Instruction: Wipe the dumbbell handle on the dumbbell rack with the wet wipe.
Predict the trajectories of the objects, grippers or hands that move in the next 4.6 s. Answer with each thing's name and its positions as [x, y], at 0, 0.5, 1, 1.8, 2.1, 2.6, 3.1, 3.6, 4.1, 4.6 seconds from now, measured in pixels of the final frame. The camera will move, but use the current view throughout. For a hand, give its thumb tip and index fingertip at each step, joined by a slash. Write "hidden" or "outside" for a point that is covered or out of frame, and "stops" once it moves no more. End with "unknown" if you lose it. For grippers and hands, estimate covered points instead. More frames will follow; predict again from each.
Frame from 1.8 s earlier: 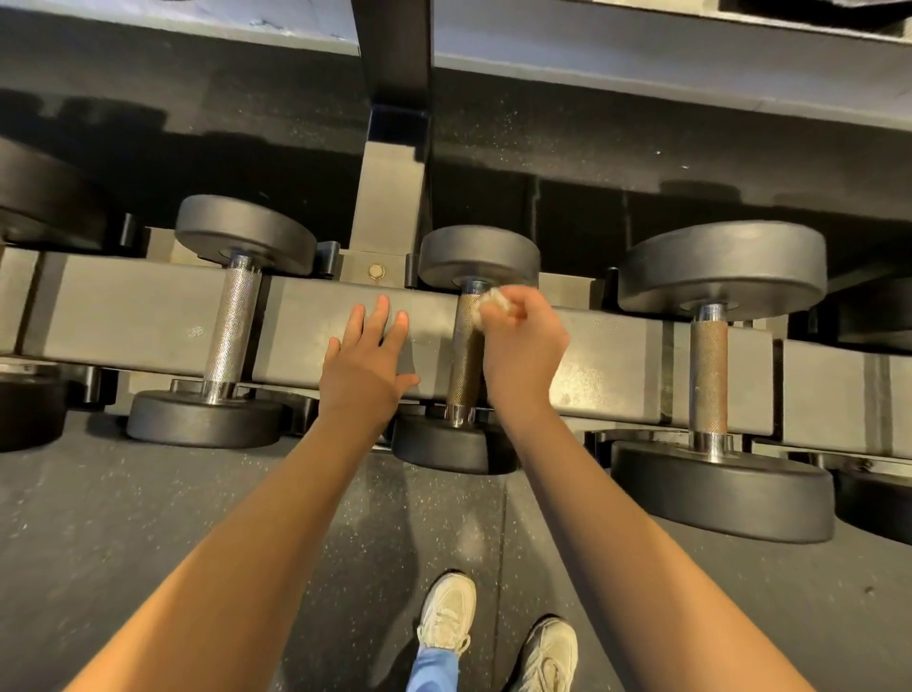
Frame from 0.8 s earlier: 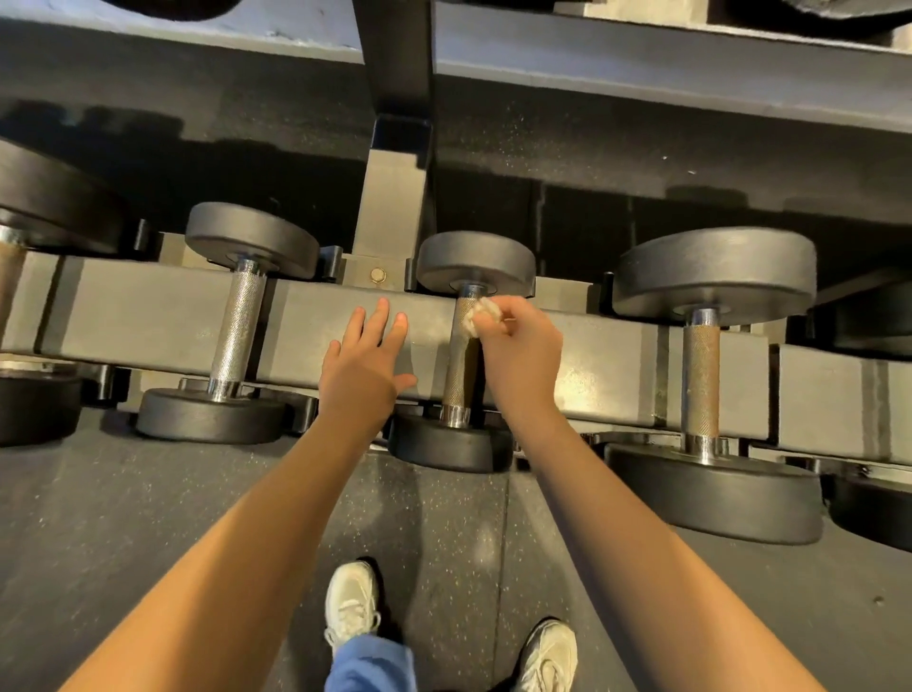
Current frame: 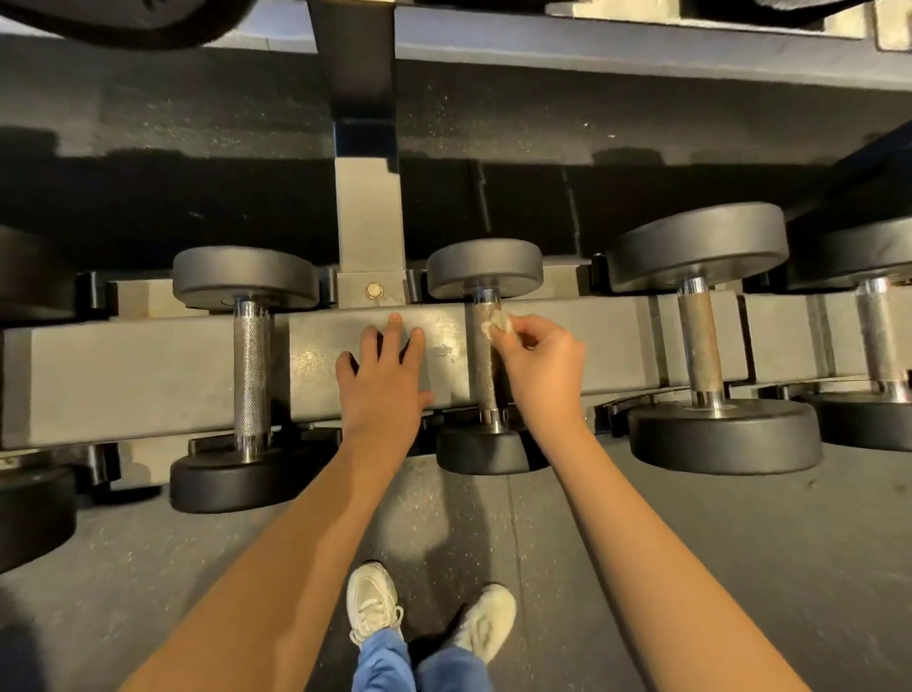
crumpled white wet wipe: [496, 324] [493, 356] [490, 343] [480, 317] [487, 358] [484, 353] [480, 389] [246, 319] [246, 324] [242, 331]
left hand: [432, 387]/[413, 319] [429, 385]/[413, 318] [431, 387]/[413, 320] [481, 312]/[484, 319] [487, 356]/[487, 357] [480, 345]/[480, 349] [475, 384]/[471, 385] [232, 317]/[236, 317] [229, 318]/[238, 317] [231, 328]/[238, 337]
right hand: [494, 324]/[498, 326] [498, 358]/[500, 362] [495, 347]/[501, 346] [514, 364]/[512, 343] [522, 360]/[528, 335] [524, 360]/[530, 334] [510, 370]/[508, 349] [342, 375]/[340, 330] [354, 401]/[338, 347] [353, 402]/[340, 347]

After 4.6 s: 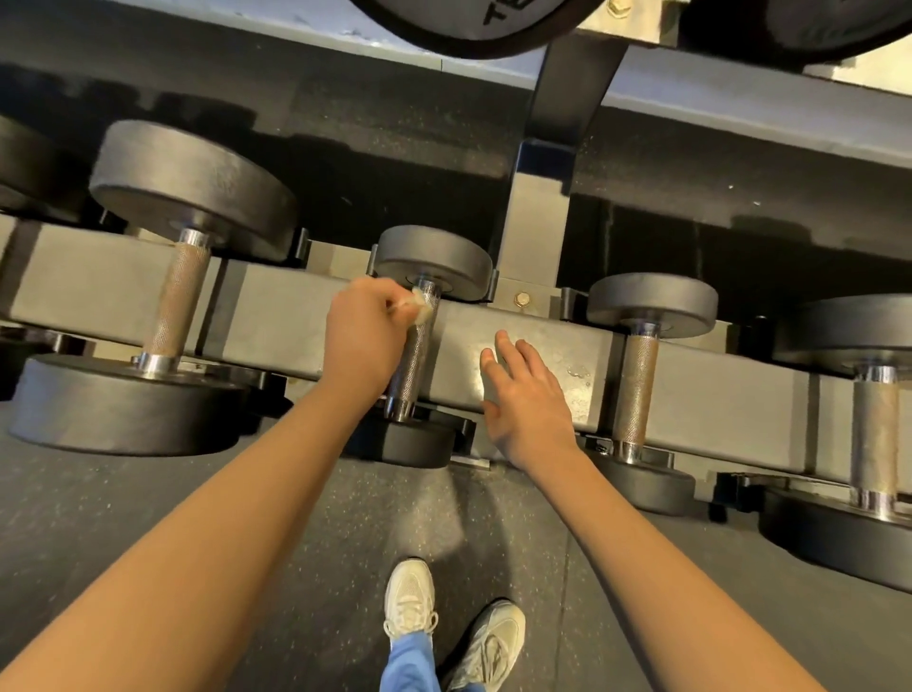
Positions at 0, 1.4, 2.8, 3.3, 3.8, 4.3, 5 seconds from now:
crumpled white wet wipe: [419, 305] [428, 331] [409, 378] [422, 311] [405, 389] [469, 239] outside
left hand: [412, 301]/[414, 310] [388, 303]/[394, 317] [371, 336]/[370, 310] [372, 335]/[371, 311] [372, 339]/[371, 313] outside outside
right hand: [486, 397]/[486, 343] [440, 330]/[437, 317] [415, 382]/[414, 375] [427, 315]/[431, 300] [414, 387]/[410, 377] [469, 236]/[482, 222] outside

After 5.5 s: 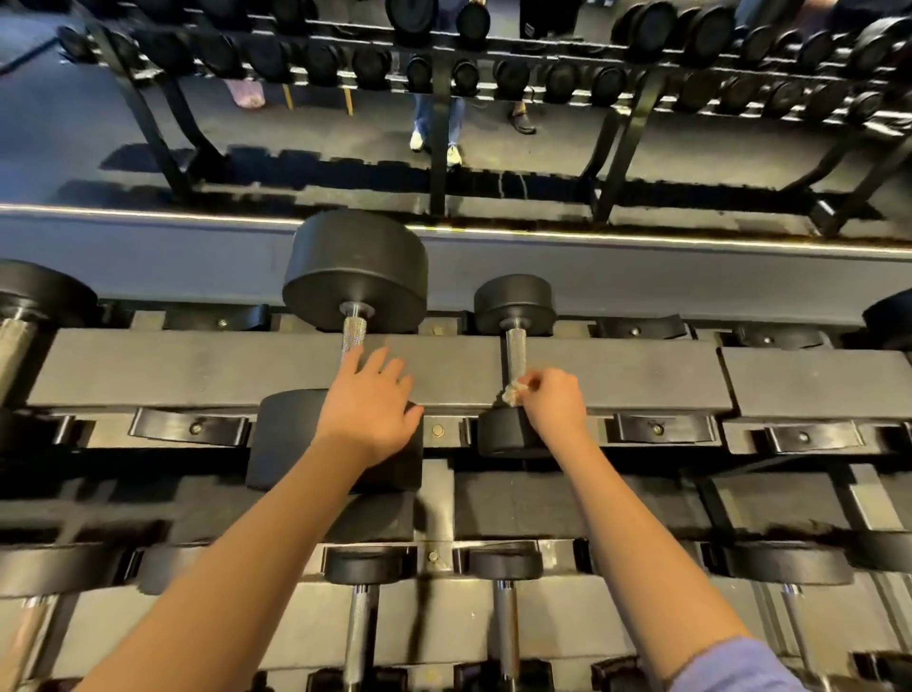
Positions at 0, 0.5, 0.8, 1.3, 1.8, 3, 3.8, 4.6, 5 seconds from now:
crumpled white wet wipe: [512, 392] [517, 393] [519, 388] [516, 393] [515, 384] [515, 345] [519, 388] [517, 344] [518, 356]
left hand: [425, 398]/[415, 369] [435, 396]/[415, 366] [430, 393]/[421, 363] [427, 392]/[415, 364] [428, 390]/[419, 361] [486, 332]/[500, 284] [488, 323]/[500, 283] [512, 344]/[513, 353] [514, 351]/[513, 361]
right hand: [527, 385]/[521, 385] [523, 389]/[526, 387] [534, 387]/[530, 383] [529, 390]/[526, 391] [531, 378]/[526, 382] [521, 340]/[521, 340] [522, 391]/[524, 388] [539, 377]/[532, 380] [541, 376]/[530, 382]

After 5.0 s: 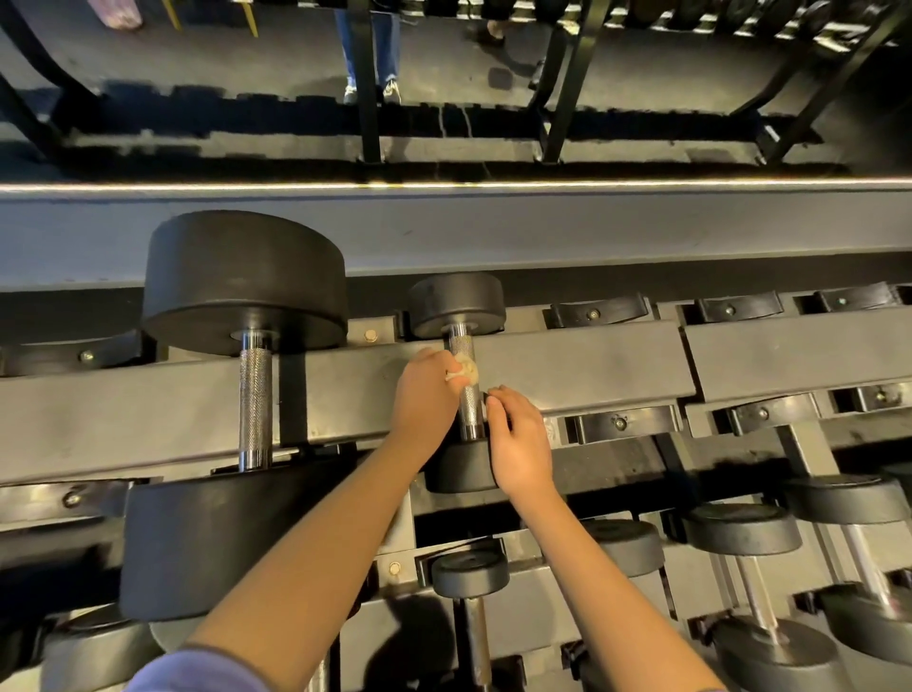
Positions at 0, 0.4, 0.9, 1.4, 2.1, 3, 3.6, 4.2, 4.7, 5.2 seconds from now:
crumpled white wet wipe: [465, 371] [461, 382] [464, 416] [404, 414] [257, 381] [251, 381] [249, 434] [280, 379] [269, 386] [268, 403]
left hand: [459, 365]/[460, 377] [457, 375]/[456, 384] [457, 411]/[457, 415] [399, 408]/[401, 398] [251, 384]/[246, 391] [248, 382]/[243, 386] [249, 430]/[244, 427] [183, 318]/[180, 266] [178, 312]/[184, 267] [179, 312]/[186, 269]
right hand: [493, 398]/[482, 394] [492, 397]/[476, 406] [493, 398]/[477, 420] [470, 407]/[460, 406] [272, 410]/[272, 419] [279, 410]/[278, 405] [277, 414]/[272, 417] [286, 370]/[292, 388] [262, 391]/[277, 384] [266, 407]/[278, 400]

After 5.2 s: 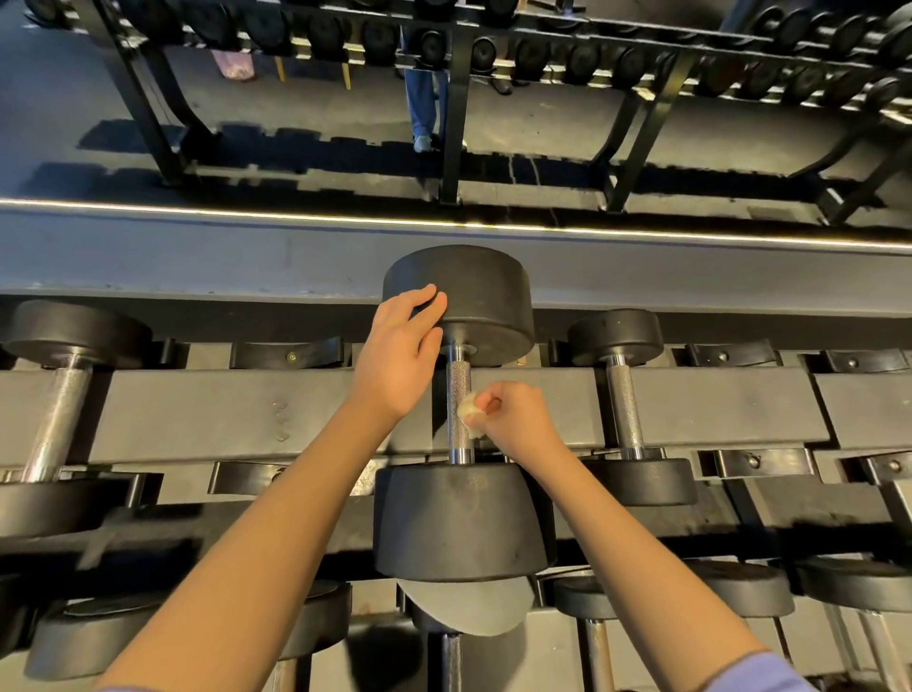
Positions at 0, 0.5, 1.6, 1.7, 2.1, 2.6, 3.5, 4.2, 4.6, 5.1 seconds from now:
crumpled white wet wipe: [469, 410] [460, 404] [519, 603] [517, 644] [485, 683] [461, 637] [454, 658] [456, 675] [454, 676] outside
left hand: [433, 325]/[437, 290] [431, 324]/[436, 288] [383, 616]/[389, 579] [389, 651]/[400, 619] [427, 667]/[435, 610] [431, 643]/[450, 601] [429, 649]/[445, 605] [424, 659]/[442, 612] stops
right hand: [470, 412]/[476, 408] [457, 406]/[467, 405] [512, 605]/[517, 595] [511, 649]/[516, 633] [488, 685]/[490, 676] [463, 644]/[461, 639] [452, 654]/[459, 673] [459, 676]/[460, 672] [457, 681]/[459, 687] outside

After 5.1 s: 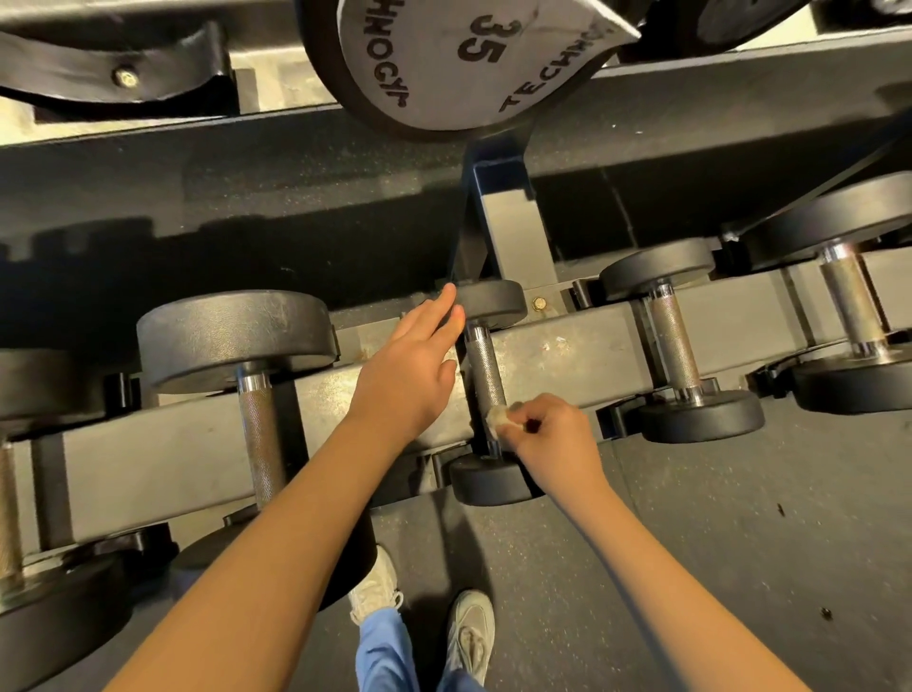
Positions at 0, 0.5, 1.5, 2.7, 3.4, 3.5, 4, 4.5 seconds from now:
crumpled white wet wipe: [499, 421] [487, 401] [476, 388] [328, 436] [244, 414] [240, 394] [241, 413] [247, 464]
left hand: [453, 350]/[461, 292] [484, 400]/[493, 386] [479, 384]/[482, 387] [325, 435]/[323, 431] [246, 403]/[245, 396] [240, 384]/[240, 381] [241, 404]/[241, 400] [255, 452]/[242, 472]
right hand: [502, 422]/[509, 419] [498, 397]/[484, 388] [514, 414]/[515, 383] [407, 465]/[399, 448] [309, 474]/[292, 481] [312, 474]/[292, 482] [321, 474]/[300, 488] [319, 473]/[297, 477]

